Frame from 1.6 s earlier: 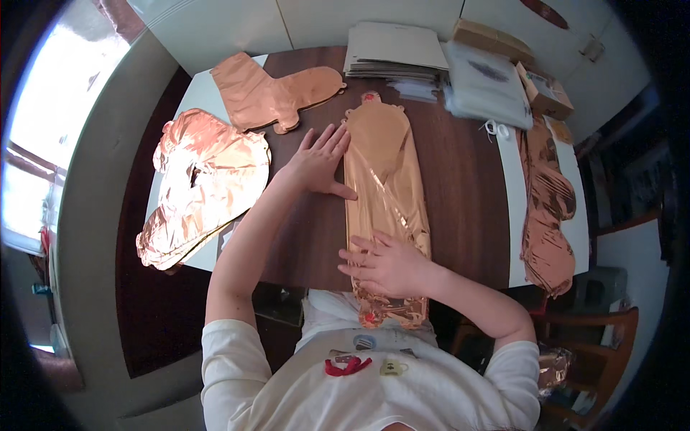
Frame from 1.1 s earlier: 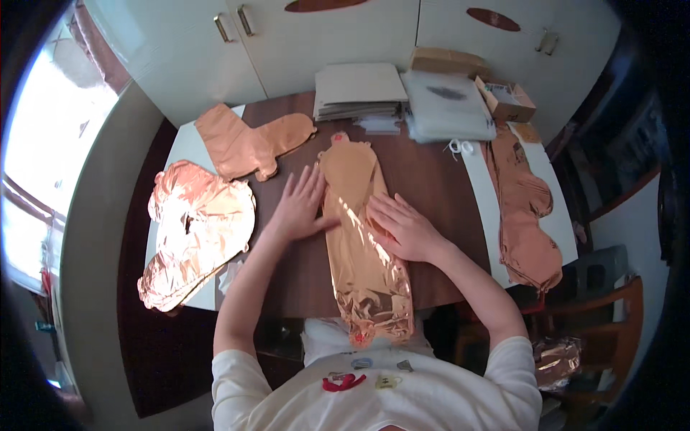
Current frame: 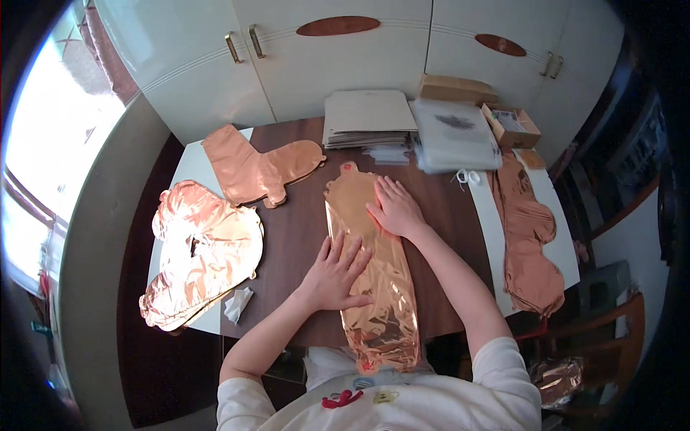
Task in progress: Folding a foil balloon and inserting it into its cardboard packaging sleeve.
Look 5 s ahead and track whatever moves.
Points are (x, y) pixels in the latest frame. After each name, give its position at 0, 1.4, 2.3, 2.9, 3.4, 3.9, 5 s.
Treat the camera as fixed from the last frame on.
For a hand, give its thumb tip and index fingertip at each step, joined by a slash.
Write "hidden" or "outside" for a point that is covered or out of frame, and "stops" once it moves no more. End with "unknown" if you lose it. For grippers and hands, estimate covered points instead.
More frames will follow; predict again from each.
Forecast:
cardboard card printed FALL: (370, 111) (370, 111) (368, 109) (367, 96) (354, 229) (366, 241) (365, 266)
right hand: (368, 205)/(379, 180) (367, 135)/(372, 123) (337, 129)/(346, 118) (417, 97)/(415, 91) (425, 245)/(428, 227) (414, 258)/(411, 244) (415, 302)/(399, 291)

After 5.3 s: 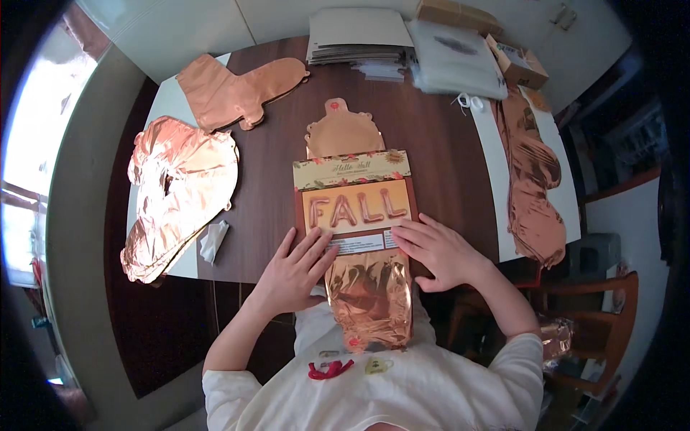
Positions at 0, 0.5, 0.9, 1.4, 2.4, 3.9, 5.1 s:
long rose-gold foil balloon: (367, 264) (366, 268) (362, 219) (357, 207) (353, 206) (347, 213) (353, 205)
cardboard card printed FALL: (355, 203) (354, 206) (355, 206) (354, 204) (353, 205) (355, 221) (355, 221)
left hand: (323, 297)/(335, 248) (328, 277)/(335, 250) (323, 254)/(322, 246) (325, 244)/(320, 240) (325, 241)/(320, 235) (385, 297)/(382, 265) (378, 301)/(375, 246)
right hand: (419, 275)/(397, 239) (407, 273)/(396, 243) (397, 245)/(401, 224) (389, 233)/(398, 207) (391, 226)/(376, 200) (388, 255)/(396, 200) (384, 182)/(384, 155)

